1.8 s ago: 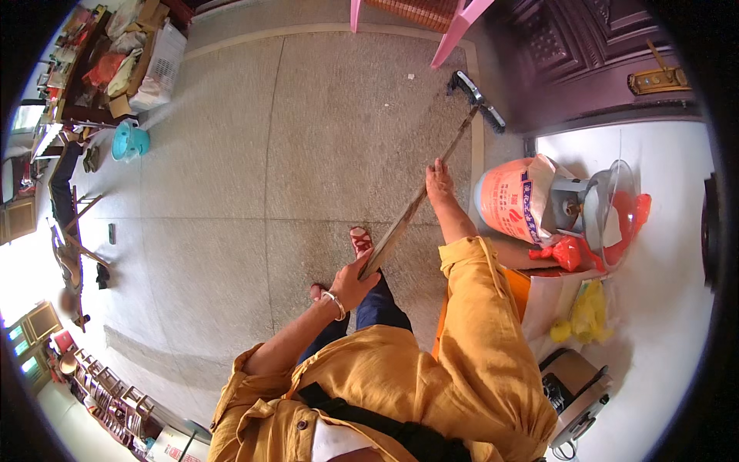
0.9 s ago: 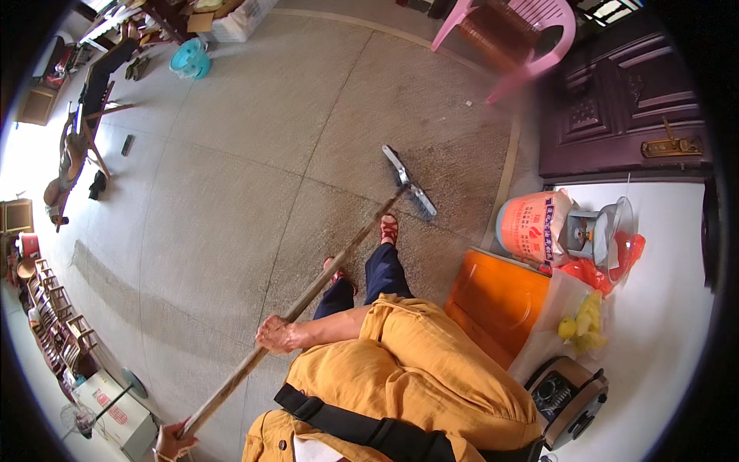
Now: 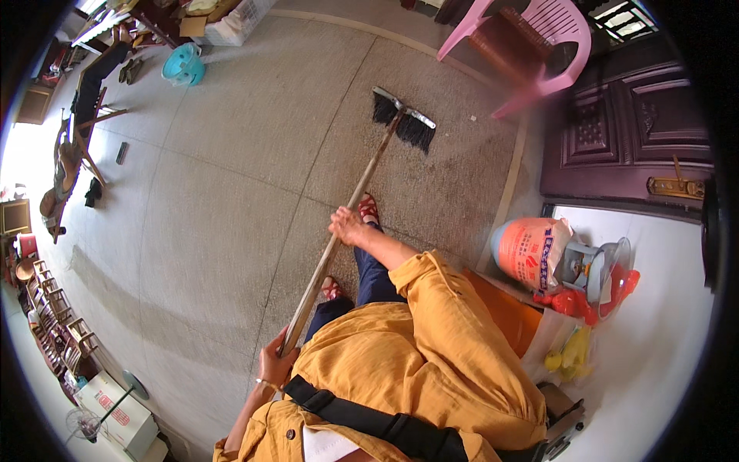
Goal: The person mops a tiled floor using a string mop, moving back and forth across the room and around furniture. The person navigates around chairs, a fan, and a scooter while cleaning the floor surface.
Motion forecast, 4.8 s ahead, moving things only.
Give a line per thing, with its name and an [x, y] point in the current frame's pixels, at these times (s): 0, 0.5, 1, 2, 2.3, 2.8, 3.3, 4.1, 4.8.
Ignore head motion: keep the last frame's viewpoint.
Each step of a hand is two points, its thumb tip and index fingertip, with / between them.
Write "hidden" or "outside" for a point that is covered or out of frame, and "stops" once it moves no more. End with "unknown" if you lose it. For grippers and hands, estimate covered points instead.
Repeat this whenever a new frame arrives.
wooden-handled string mop: [356, 199] [368, 129] [343, 100] [327, 8] outside [314, 59] [301, 23] [283, 41] [228, 65]
left hand: [296, 349]/[287, 328] [305, 284]/[300, 295] [257, 237]/[249, 248] [307, 51]/[299, 65] [311, 43]/[304, 55] [302, 131]/[294, 143] [304, 65]/[297, 75] [269, 112]/[259, 127] [129, 181]/[127, 188]
right hand: [332, 231]/[334, 226] [345, 171]/[346, 172] [314, 147]/[314, 150] [321, 38]/[321, 41] [315, 25]/[314, 28] [304, 119]/[308, 114] [309, 50]/[309, 51] [280, 74]/[281, 73] [202, 108]/[206, 109]

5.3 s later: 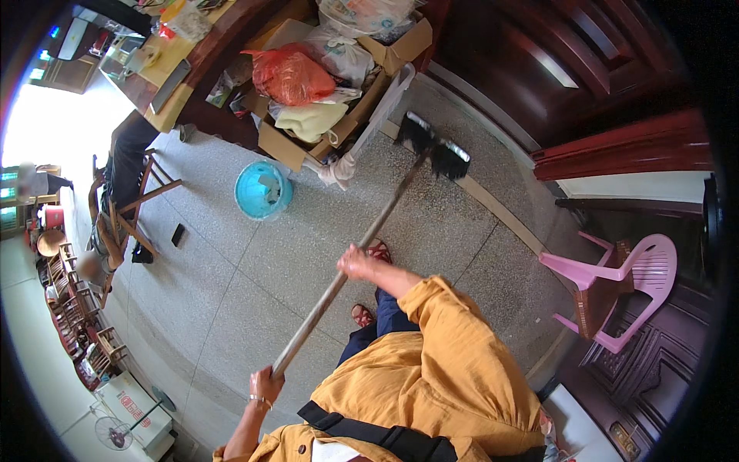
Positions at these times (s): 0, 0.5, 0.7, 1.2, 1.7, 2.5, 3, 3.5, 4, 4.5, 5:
wooden-handled string mop: [368, 237] [366, 199] [372, 189] [376, 199] [340, 284] [310, 342] [390, 330] [306, 387] [307, 400] [428, 350] [469, 332]
left hand: [281, 374]/[274, 377] [267, 342]/[261, 341] [278, 331]/[270, 333] [290, 338]/[282, 339] [270, 412]/[265, 411] [222, 449]/[218, 450] [325, 407]/[321, 404] outside outside [361, 425]/[344, 423] [408, 394]/[398, 390]
right hand: [344, 268]/[346, 267] [340, 232]/[341, 231] [347, 222]/[348, 221] [355, 227]/[354, 225] [326, 315]/[326, 312] [288, 364]/[289, 362] [401, 311]/[400, 309] [281, 399]/[283, 398] [277, 421]/[279, 418] [415, 338]/[414, 333] [451, 329]/[459, 320]

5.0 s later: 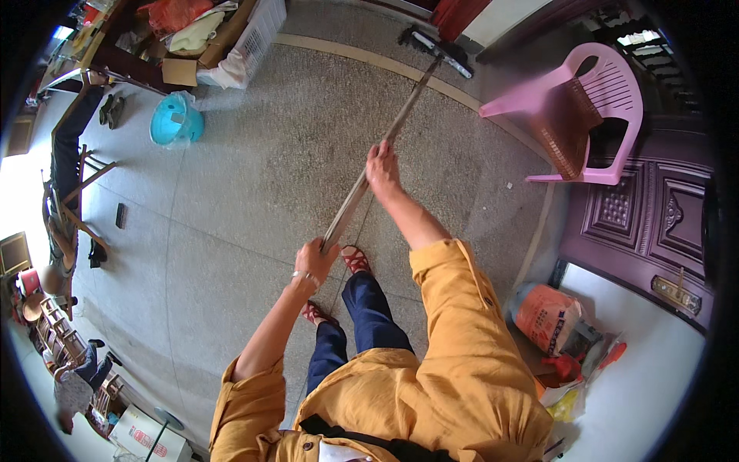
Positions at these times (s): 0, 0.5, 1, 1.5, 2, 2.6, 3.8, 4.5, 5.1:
wooden-handled string mop: [388, 140] [381, 125] [392, 128] [400, 154] [325, 313] [366, 258] [275, 390] [206, 260] [231, 375]
left hand: [337, 247]/[325, 250] [331, 230]/[319, 233] [343, 241]/[329, 247] [357, 285]/[347, 282] [262, 450]/[254, 456] [321, 394]/[309, 399] outside [236, 393]/[235, 395] outside
right hand: [374, 159]/[379, 146] [368, 146]/[371, 132] [377, 156]/[378, 141] [388, 178]/[390, 168] [284, 380]/[291, 383] [350, 280]/[352, 280] [282, 417]/[285, 415] [233, 266]/[234, 265] [229, 399]/[233, 400]

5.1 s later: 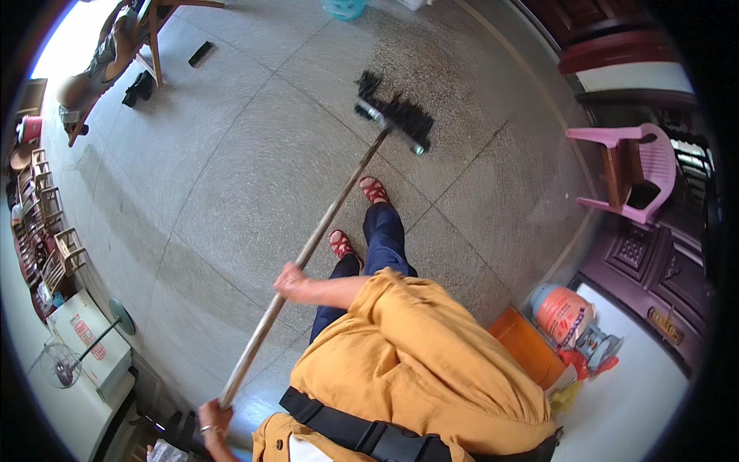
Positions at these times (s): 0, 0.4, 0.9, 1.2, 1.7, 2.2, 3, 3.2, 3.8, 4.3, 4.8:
wooden-handled string mop: [308, 251] [304, 262] [445, 222] [361, 253] [403, 236] [478, 275] [271, 285] [254, 295] [261, 181] [280, 121] [242, 235]
left hand: [228, 406]/[222, 406] [170, 396]/[164, 399] [336, 329]/[321, 327] [207, 365]/[192, 368] [162, 259]/[137, 279] [436, 290]/[413, 273] [171, 391]/[161, 399] [213, 423]/[205, 432] [201, 326]/[194, 341] [220, 220]/[211, 235] [221, 395]/[214, 405]
right hand: [282, 287]/[286, 290] [268, 290]/[265, 284] [422, 236]/[421, 234] [319, 274]/[321, 270] [351, 243]/[351, 239] [468, 274]/[469, 273] [250, 297]/[248, 296] [246, 323]/[245, 322] [262, 210]/[262, 210] [304, 116]/[307, 116] [244, 276]/[246, 276]

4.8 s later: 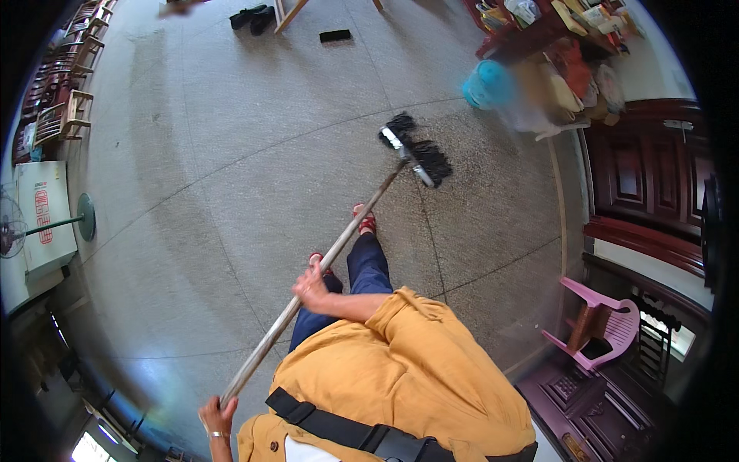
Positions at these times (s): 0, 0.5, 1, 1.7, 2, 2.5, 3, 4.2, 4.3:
wooden-handled string mop: [329, 258] [317, 231] [406, 82] [406, 104] [356, 195] [369, 166] [316, 227] [345, 99] [354, 96]
left hand: [236, 400]/[221, 406] [238, 388]/[231, 401] [345, 184]/[336, 180] [357, 199]/[350, 188] [279, 330]/[275, 317] [290, 278]/[283, 264] [240, 366]/[233, 356] [306, 173]/[297, 181] [321, 171]/[311, 178]
right hand: [301, 290]/[301, 291] [295, 270]/[296, 269] [388, 105]/[385, 98] [388, 130]/[391, 123] [330, 245]/[330, 241] [347, 198]/[349, 198] [307, 252]/[311, 254] [354, 102]/[353, 99] [362, 98]/[362, 94]

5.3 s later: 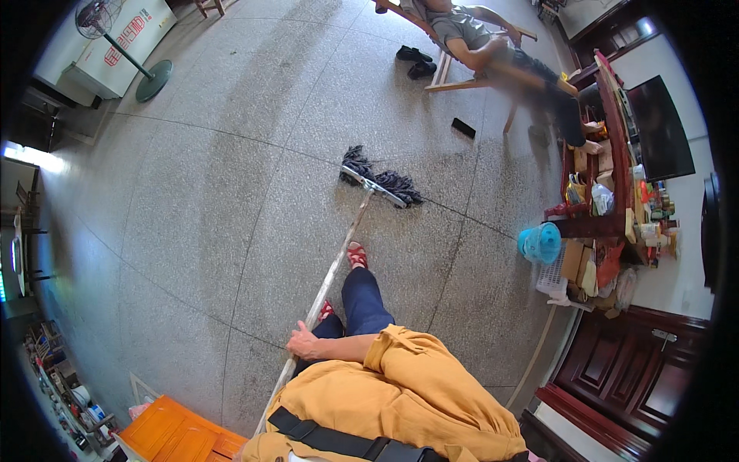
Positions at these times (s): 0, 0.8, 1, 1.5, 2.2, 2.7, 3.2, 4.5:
wooden-handled string mop: [326, 286] [354, 163] [333, 197] [215, 289] [286, 233] [162, 207] [99, 191] [189, 298]
left hand: [260, 444]/[251, 442] [314, 278]/[304, 279] [274, 330]/[265, 332] [105, 353]/[103, 366] [192, 249]/[180, 246] [76, 203]/[70, 208] [46, 168]/[40, 176] [107, 274]/[115, 267]
right hand: [297, 350]/[299, 350] [348, 192]/[349, 190] [322, 235]/[323, 233] [196, 313]/[198, 311] [307, 250]/[307, 247] [150, 216]/[151, 217] [104, 196]/[107, 201] [168, 281]/[173, 278]

